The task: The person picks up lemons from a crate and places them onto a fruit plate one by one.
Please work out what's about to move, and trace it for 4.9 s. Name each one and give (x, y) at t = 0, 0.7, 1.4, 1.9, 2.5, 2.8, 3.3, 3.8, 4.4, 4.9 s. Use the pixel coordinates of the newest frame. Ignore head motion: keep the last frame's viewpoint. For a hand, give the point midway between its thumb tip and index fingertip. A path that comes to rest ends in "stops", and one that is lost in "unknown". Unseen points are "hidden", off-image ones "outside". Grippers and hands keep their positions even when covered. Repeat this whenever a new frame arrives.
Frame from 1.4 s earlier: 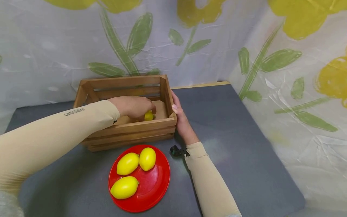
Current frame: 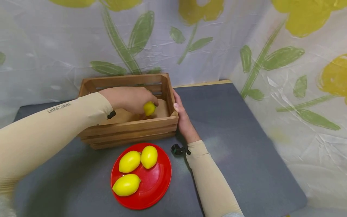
yellow lemon: (149, 108) (138, 104) (136, 120) (143, 145) (152, 176) (155, 184) (154, 189) (152, 191) (150, 190) (150, 187)
left hand: (148, 111) (137, 108) (134, 126) (141, 151) (148, 181) (151, 189) (150, 194) (147, 197) (147, 196) (148, 191)

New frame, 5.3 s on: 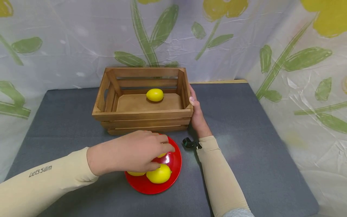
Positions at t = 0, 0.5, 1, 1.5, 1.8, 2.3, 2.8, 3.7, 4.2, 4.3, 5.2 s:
yellow lemon: (155, 95) (155, 95) (155, 95) (155, 95) (158, 95) (158, 97) (157, 99) (156, 95) (152, 91) (151, 90) (159, 105)
left hand: (162, 161) (161, 124) (155, 99) (157, 94) (156, 94) (157, 96) (157, 100) (155, 97) (151, 95) (151, 94) (158, 108)

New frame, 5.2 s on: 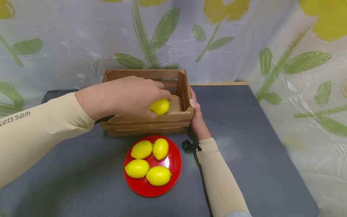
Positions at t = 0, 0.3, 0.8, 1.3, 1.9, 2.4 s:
yellow lemon: (159, 107) (165, 118) (171, 141) (176, 153) (176, 158) (175, 159)
left hand: (159, 110) (162, 123) (171, 145) (175, 156) (174, 161) (173, 161)

